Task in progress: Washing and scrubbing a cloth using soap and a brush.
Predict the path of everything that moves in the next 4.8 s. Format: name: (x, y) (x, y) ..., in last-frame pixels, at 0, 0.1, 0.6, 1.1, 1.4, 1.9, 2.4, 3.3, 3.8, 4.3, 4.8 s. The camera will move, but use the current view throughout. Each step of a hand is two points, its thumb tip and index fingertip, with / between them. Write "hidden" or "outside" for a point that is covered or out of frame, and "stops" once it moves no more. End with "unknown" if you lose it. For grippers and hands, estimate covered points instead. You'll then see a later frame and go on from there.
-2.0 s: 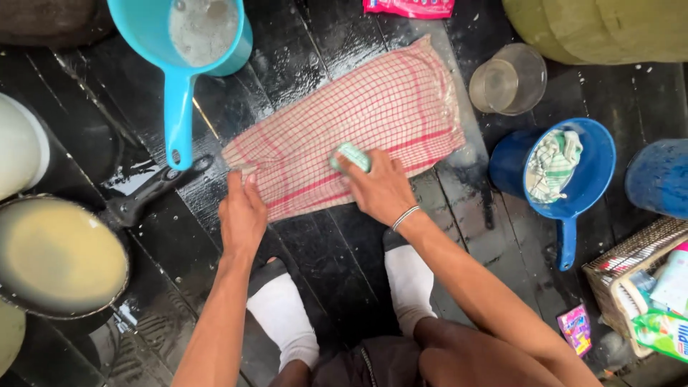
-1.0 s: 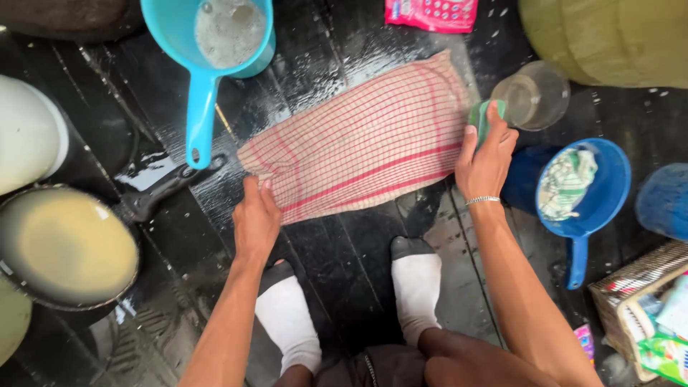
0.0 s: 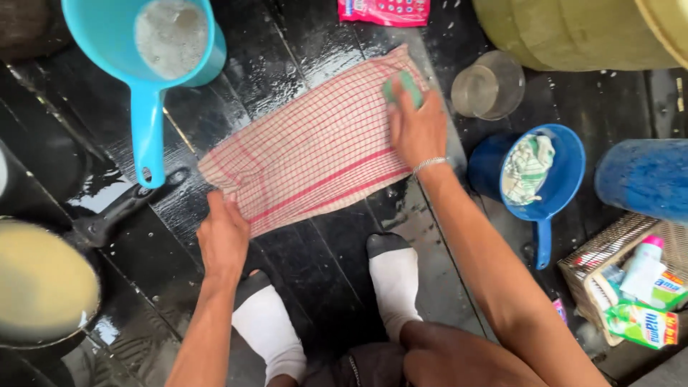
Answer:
red and white checkered cloth: (317, 145) (316, 146) (316, 148) (317, 150) (318, 148) (323, 141) (321, 142) (324, 143) (331, 141) (336, 134) (325, 149)
green scrub brush: (404, 91) (414, 81) (404, 79) (436, 115) (406, 128) (428, 122) (441, 117) (401, 130) (333, 162) (251, 181) (346, 61)
right hand: (390, 116)/(392, 87) (392, 105)/(399, 73) (386, 101)/(389, 76) (415, 134)/(425, 105) (389, 149)/(394, 122) (412, 142)/(422, 113) (422, 134)/(436, 107) (392, 154)/(394, 129) (344, 174)/(336, 156) (263, 192)/(248, 178) (340, 93)/(345, 79)

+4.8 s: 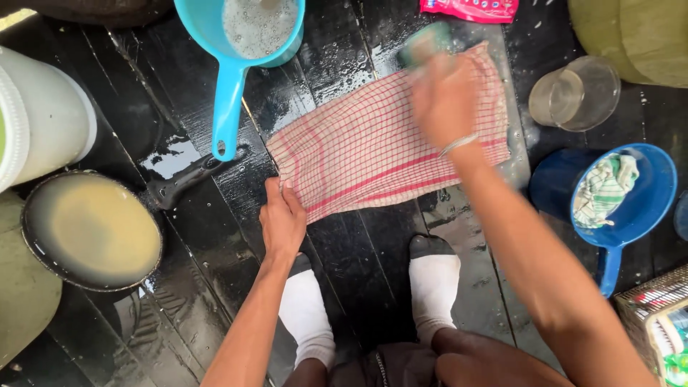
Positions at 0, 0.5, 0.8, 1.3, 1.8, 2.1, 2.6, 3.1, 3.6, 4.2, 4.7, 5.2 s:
red and white checkered cloth: (385, 138) (392, 139) (391, 130) (390, 128) (388, 135) (385, 131) (388, 135) (389, 133) (393, 128) (393, 133) (385, 131) (337, 142)
green scrub brush: (427, 47) (519, 74) (380, 160) (410, 129) (511, 141) (430, 175) (498, 153) (507, 145) (324, 131) (493, 205) (482, 215) (482, 215)
left hand: (289, 183)/(286, 184) (293, 183)/(287, 180) (288, 182)/(281, 176) (286, 181)/(279, 174) (285, 178)/(279, 172) (281, 172)/(274, 167) (287, 175)/(277, 171) (291, 177)/(280, 172) (294, 183)/(291, 183) (314, 175)/(296, 157) (329, 175)/(316, 155) (370, 152)/(366, 144)
right hand: (414, 80)/(422, 67) (472, 83)/(485, 51) (374, 170)/(365, 149) (391, 126)/(390, 111) (461, 138)/(471, 110) (409, 181)/(401, 160) (452, 155)/(458, 129) (473, 151)/(485, 120) (339, 146)/(322, 133) (467, 202)/(502, 178) (451, 139)/(464, 134) (373, 205)/(369, 180)

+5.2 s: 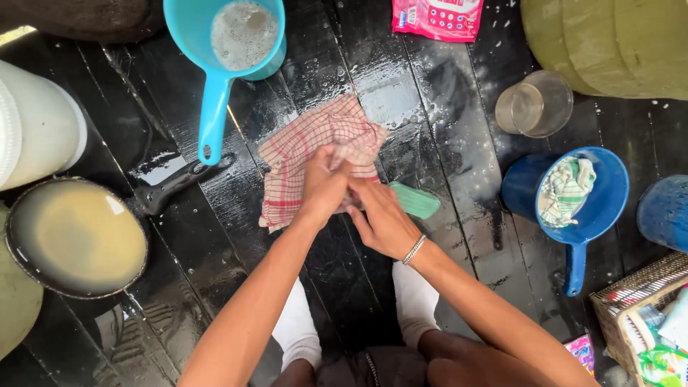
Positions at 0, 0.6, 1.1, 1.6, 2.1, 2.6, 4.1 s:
red and white checkered cloth: (317, 153) (306, 159) (440, 88) (415, 103) (366, 117) (369, 116) (360, 134)
green scrub brush: (413, 200) (413, 200) (413, 200) (418, 194) (421, 191) (345, 160) (433, 67)
left hand: (348, 161)/(345, 154) (345, 166)/(335, 149) (387, 71)/(397, 38) (317, 108)/(319, 93) (279, 164)/(297, 157) (327, 187)/(327, 194) (313, 200)/(307, 193)
right hand: (353, 210)/(348, 186) (356, 157)/(342, 127) (572, 73)/(557, 77) (410, 189)/(403, 175) (399, 199)/(421, 164) (344, 170)/(353, 148) (403, 88)/(419, 77)

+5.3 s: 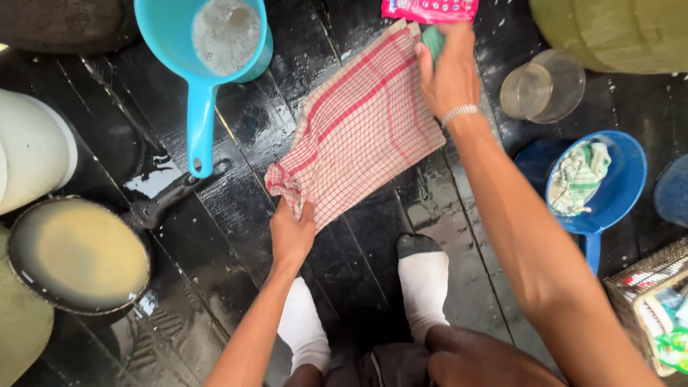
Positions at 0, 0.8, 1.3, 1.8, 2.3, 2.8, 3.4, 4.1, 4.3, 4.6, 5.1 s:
red and white checkered cloth: (360, 124) (367, 153) (378, 159) (366, 169) (363, 169) (369, 161) (364, 165) (371, 160) (368, 159) (369, 169) (371, 158)
green scrub brush: (433, 43) (471, 167) (314, 164) (389, 105) (426, 87) (448, 74) (438, 76) (354, 134) (376, 121) (420, 96) (458, 79)
left hand: (311, 199)/(301, 190) (293, 192)/(295, 180) (300, 185)/(306, 182) (284, 193)/(279, 180) (289, 189)/(286, 182) (288, 190)/(284, 180) (289, 189)/(288, 183) (294, 191)/(289, 182) (292, 193)/(289, 185) (296, 193)/(293, 186) (294, 191)/(289, 182)
right hand: (418, 55)/(445, 34) (453, 177)/(471, 157) (317, 173)/(323, 144) (395, 109)/(412, 94) (413, 104)/(429, 91) (425, 88)/(440, 74) (414, 100)/(429, 89) (359, 140)/(371, 134) (371, 149)/(372, 138) (409, 115)/(424, 104) (435, 97)/(450, 88)

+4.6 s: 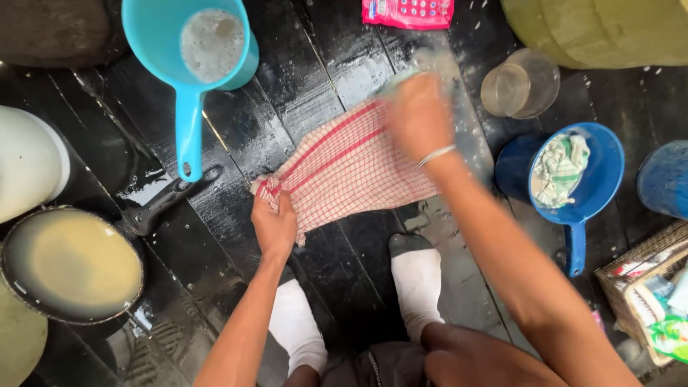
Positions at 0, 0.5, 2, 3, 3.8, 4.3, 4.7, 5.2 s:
red and white checkered cloth: (355, 161) (356, 150) (360, 153) (350, 159) (357, 158) (352, 154) (343, 155) (334, 160)
green scrub brush: (401, 84) (438, 65) (310, 174) (437, 91) (349, 165) (364, 153) (475, 112) (413, 83)
left hand: (283, 189)/(280, 181) (280, 186)/(275, 177) (270, 188)/(265, 176) (268, 189)/(264, 177) (267, 187)/(264, 174) (268, 181)/(263, 170) (251, 160)/(247, 149) (311, 191)/(281, 166)
right hand: (391, 104)/(405, 92) (416, 84)/(431, 74) (317, 163)/(321, 161) (413, 106)/(427, 92) (367, 156)/(372, 143) (369, 161)/(373, 144) (456, 119)/(481, 93) (403, 91)/(421, 61)

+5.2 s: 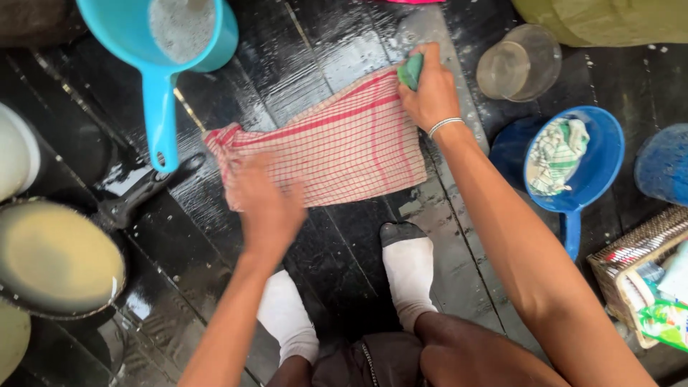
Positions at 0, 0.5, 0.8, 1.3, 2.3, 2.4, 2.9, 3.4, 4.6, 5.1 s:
red and white checkered cloth: (328, 151) (298, 160) (301, 152) (292, 151) (331, 67) (369, 74) (348, 108) (346, 102) (346, 116) (345, 116)
green scrub brush: (411, 71) (392, 115) (409, 94) (401, 116) (477, 34) (485, 78) (469, 138) (352, 169) (454, 135) (425, 142)
left hand: (304, 183)/(272, 157) (421, 203)/(373, 160) (351, 157)/(341, 150) (354, 137)/(335, 127) (249, 82)/(243, 69) (286, 129)/(279, 117) (352, 193)/(342, 191) (335, 200)/(336, 199) (323, 205)/(326, 204) (318, 206)/(324, 203)
right hand: (400, 79)/(419, 47) (373, 91)/(377, 68) (380, 76)/(393, 46) (376, 88)/(383, 63) outside (486, 35)/(493, 24) (491, 110)/(475, 115) (358, 182)/(367, 172) (430, 153)/(445, 133) (408, 162)/(418, 143)

